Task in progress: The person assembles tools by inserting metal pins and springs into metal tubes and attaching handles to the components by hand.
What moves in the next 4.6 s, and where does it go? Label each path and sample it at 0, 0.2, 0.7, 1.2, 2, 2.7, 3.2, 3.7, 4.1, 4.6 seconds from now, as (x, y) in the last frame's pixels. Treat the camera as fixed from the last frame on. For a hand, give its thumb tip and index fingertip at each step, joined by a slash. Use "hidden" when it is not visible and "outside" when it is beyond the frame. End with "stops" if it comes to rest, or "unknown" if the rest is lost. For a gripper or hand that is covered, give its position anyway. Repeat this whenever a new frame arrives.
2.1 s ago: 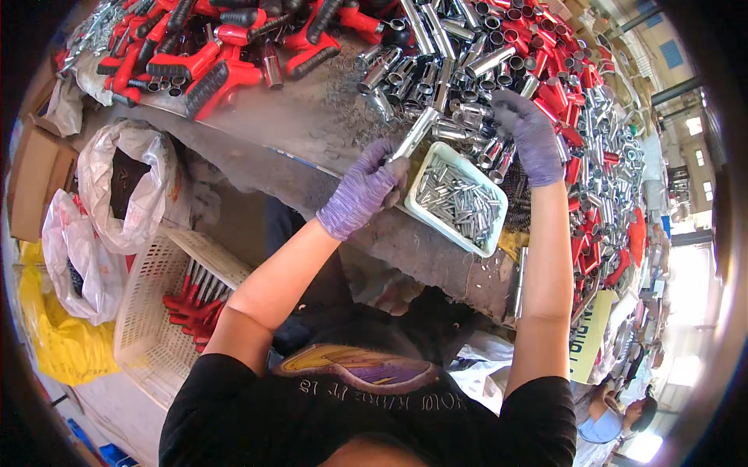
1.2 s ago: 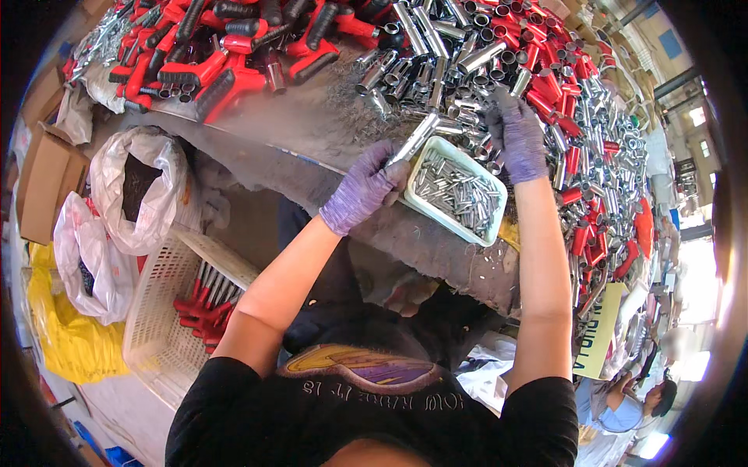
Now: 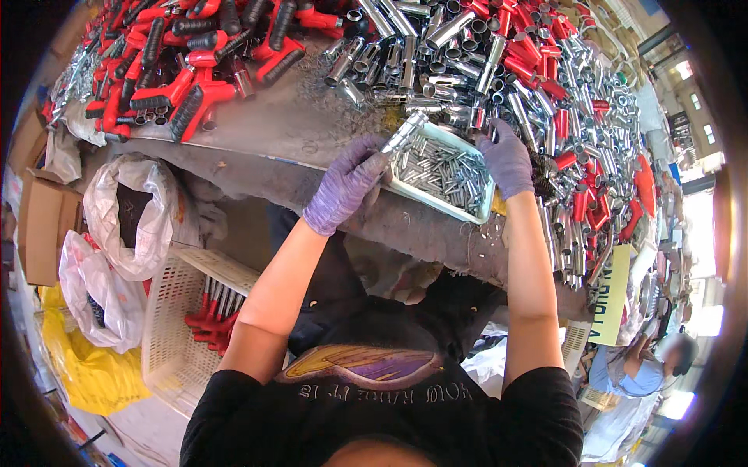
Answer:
steel piston rod: (401, 135) (401, 135) (406, 206) (428, 263) (408, 252) (396, 249) (421, 269) hidden hidden hidden
slotted chrome tube: hidden (509, 127) (516, 186) (464, 227) (424, 230) (411, 226) (442, 258) (436, 277) (422, 268) (428, 263)
red cylindrical sleeve: (566, 160) (566, 160) (566, 160) (566, 160) (566, 160) (566, 160) (566, 160) (566, 164) (567, 167) (503, 249)
left hand: (384, 158)/(389, 150) (386, 159)/(388, 149) (398, 196)/(405, 193) (428, 229)/(446, 252) (416, 256)/(427, 242) (406, 251)/(417, 243) (432, 286)/(431, 245) (431, 309)/(437, 265) (425, 293)/(425, 277) (433, 286)/(436, 263)
right hand: (480, 136)/(498, 124) (524, 144)/(521, 136) (554, 167)/(549, 148) (498, 164)/(490, 159) (438, 164)/(435, 151) (428, 231)/(427, 219) (449, 266)/(449, 237) (559, 144)/(576, 152) (578, 167)/(578, 147) (506, 250)/(504, 215)

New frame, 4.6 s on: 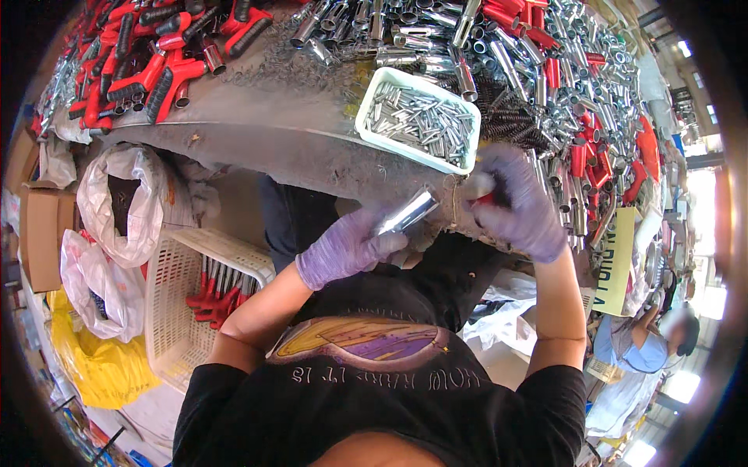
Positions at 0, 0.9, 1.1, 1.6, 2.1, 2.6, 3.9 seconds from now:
slotted chrome tube: (404, 216) (348, 140) (356, 133) (364, 132) (363, 131) (361, 142) (375, 152)
red cylindrical sleeve: (486, 196) (379, 119) (396, 110) (407, 113) (401, 106) (394, 118) (418, 146)
dark coil spring: hidden hidden hidden hidden (420, 81) (447, 86) hidden
left hand: (408, 240)/(415, 216) (385, 156)/(367, 110) (383, 149)/(368, 113) (383, 149)/(370, 112) (385, 148)/(372, 109) (381, 154)/(368, 122) (392, 171)/(384, 136)
right hand: (490, 197)/(485, 159) (539, 121)/(542, 109) (544, 117)/(545, 106) (544, 93)/(542, 76) (428, 78)/(424, 66) (247, 10)/(229, 16) (475, 157)/(472, 115)

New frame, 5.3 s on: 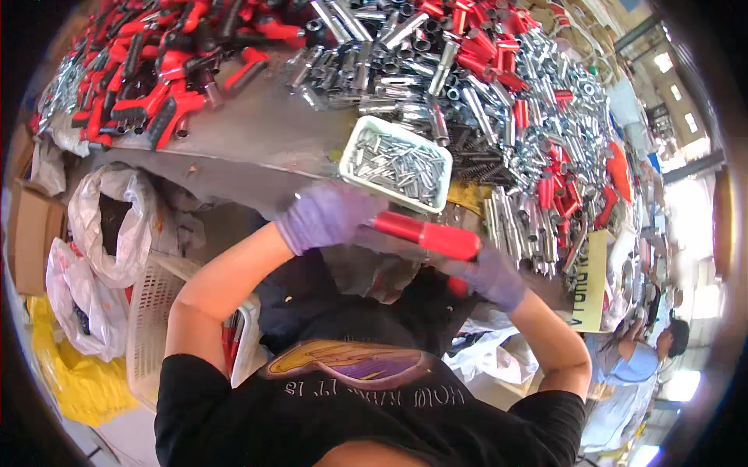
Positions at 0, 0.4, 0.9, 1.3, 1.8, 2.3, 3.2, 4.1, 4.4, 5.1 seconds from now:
slotted chrome tube: hidden hidden (325, 143) (401, 218) (421, 222) (398, 227) (418, 227) (424, 236) (423, 240) (417, 250)
red cylindrical sleeve: (399, 226) (378, 226) (373, 209) hidden hidden hidden hidden hidden hidden hidden
red and black pistol-grip handle: (451, 244) (430, 252) (416, 264) (360, 280) hidden hidden (350, 271) (335, 240) (335, 240) (336, 247)
stepped steel nozzle: hidden hidden hidden hidden (459, 202) (419, 208) (456, 208) (479, 219) (481, 226) (465, 241)
chrome collar nut: hidden hidden hidden hidden hidden hidden (517, 190) (453, 222) (453, 229) (443, 242)
left hand: (367, 237)/(383, 214) (358, 230)/(370, 192) (312, 146)/(306, 133) (410, 244)/(405, 223) (424, 244)/(422, 215) (407, 244)/(403, 224) (426, 248)/(422, 225) (427, 260)/(425, 244) (425, 262)/(427, 240) (421, 271)/(419, 244)
right hand: (444, 267)/(447, 247) (421, 283)/(422, 254) (429, 296)/(422, 253) (521, 186)/(519, 173) (475, 193)/(474, 182) (563, 163)/(561, 156) (520, 196)/(525, 178) (476, 225)/(462, 199) (472, 232)/(464, 205) (433, 257)/(443, 226)

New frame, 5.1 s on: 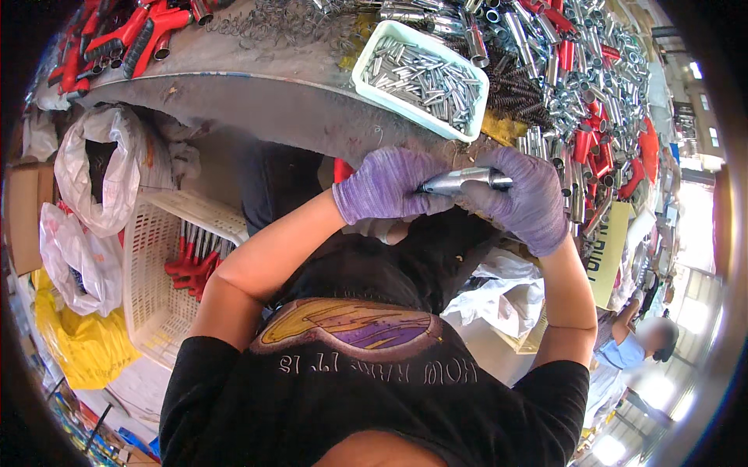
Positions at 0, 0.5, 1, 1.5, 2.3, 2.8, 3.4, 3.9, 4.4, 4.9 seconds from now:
slotted chrome tube: (442, 183) (356, 234) (361, 231) hidden hidden (361, 196) (161, 246) hidden hidden hidden
red cylindrical sleeve: hidden (381, 246) (372, 242) hidden hidden (402, 228) (182, 263) hidden hidden hidden
red and black pistol-grip handle: (342, 172) (413, 266) (385, 255) hidden hidden (442, 275) (211, 290) hidden hidden hidden
chrome collar nut: (477, 179) (332, 218) (350, 221) hidden hidden hidden (140, 227) hidden hidden hidden
left hand: (444, 208)/(442, 175) (356, 217)/(359, 217) (374, 234)/(377, 238) (379, 221)/(377, 197) (377, 243)/(386, 233) (326, 154)/(333, 149) (195, 261)/(194, 255) (239, 285)/(238, 278) (185, 206)/(186, 197) (425, 191)/(434, 139)
right hand: (464, 195)/(477, 158) (413, 282)/(404, 251) (377, 267)/(378, 240) (369, 230)/(368, 204) (347, 232)/(352, 212) (434, 246)/(415, 251) (324, 260)/(320, 236) (327, 270)/(323, 255) (522, 166)/(536, 162) (477, 120)/(475, 105)

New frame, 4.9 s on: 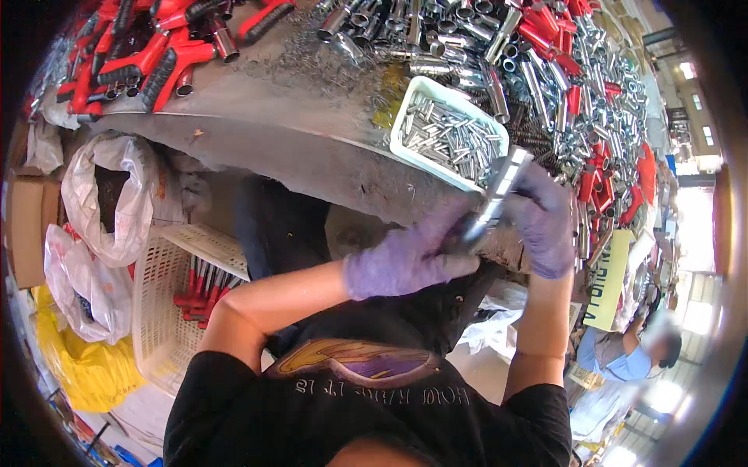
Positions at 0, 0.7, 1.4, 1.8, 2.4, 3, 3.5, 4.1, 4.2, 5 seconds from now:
steel piston rod: (496, 196) (367, 159) (383, 175) (398, 189) (430, 212) (439, 274) (444, 258) (388, 243) (389, 239) (391, 229)
slotted chrome tube: (497, 96) (499, 88) (500, 80) (514, 111) (535, 175) (475, 246) (466, 244) (409, 220) (409, 217) (409, 204)
left hand: (460, 255)/(467, 205) (363, 190)/(368, 197) (367, 175)/(380, 185) (382, 180)/(392, 197) (419, 217)/(419, 211) (442, 242)/(459, 243) (458, 268)/(463, 239) (398, 251)/(406, 230) (400, 248)/(406, 229) (406, 239)/(409, 223)
right hand: (504, 186)/(500, 168) (477, 46)/(469, 44) (497, 96)/(511, 97) (532, 139)/(514, 118) (574, 157)/(565, 133) (507, 167)/(493, 182) (487, 187)/(477, 184) (451, 140)/(454, 130) (452, 139)/(452, 126) (420, 220)/(425, 207)

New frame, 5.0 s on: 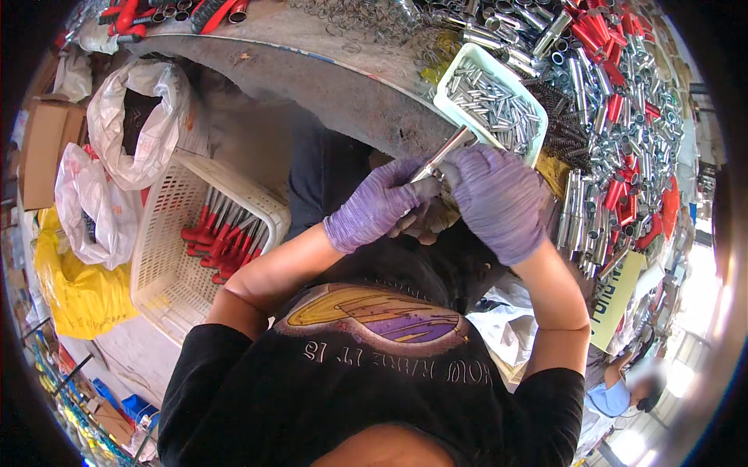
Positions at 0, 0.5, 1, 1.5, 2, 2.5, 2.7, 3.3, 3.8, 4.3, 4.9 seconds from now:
steel piston rod: (421, 176) (432, 203) hidden hidden hidden hidden hidden hidden hidden hidden hidden
slotted chrome tube: (444, 153) (464, 194) (475, 151) (484, 122) (484, 144) (484, 146) (481, 139) (450, 159) (450, 164) (461, 155) (421, 113)
red cylindrical sleeve: (614, 107) (614, 107) (614, 107) (614, 107) (622, 114) (626, 151) (613, 149) (482, 157) (486, 161) (504, 154) (475, 102)
dark coil spring: hidden hidden hidden hidden hidden hidden hidden hidden hidden (552, 136) (523, 78)
left hand: (435, 187)/(439, 177) (443, 221)/(452, 174) (484, 181)/(495, 148) (469, 149)/(475, 121) (471, 168)/(468, 152) (472, 162)/(469, 156) (468, 164)/(472, 153) (480, 182)/(482, 155) (479, 187)/(485, 155) (484, 187)/(499, 139) (444, 137)/(441, 98)
right hand: (452, 171)/(459, 160) (462, 215)/(470, 174) (490, 137)/(503, 128) (531, 99)/(533, 86) (613, 111)/(628, 100) (625, 172)/(646, 164) (614, 173)/(637, 169) (524, 90)/(515, 72) (536, 58)/(532, 48) (584, 141)/(578, 124) outside

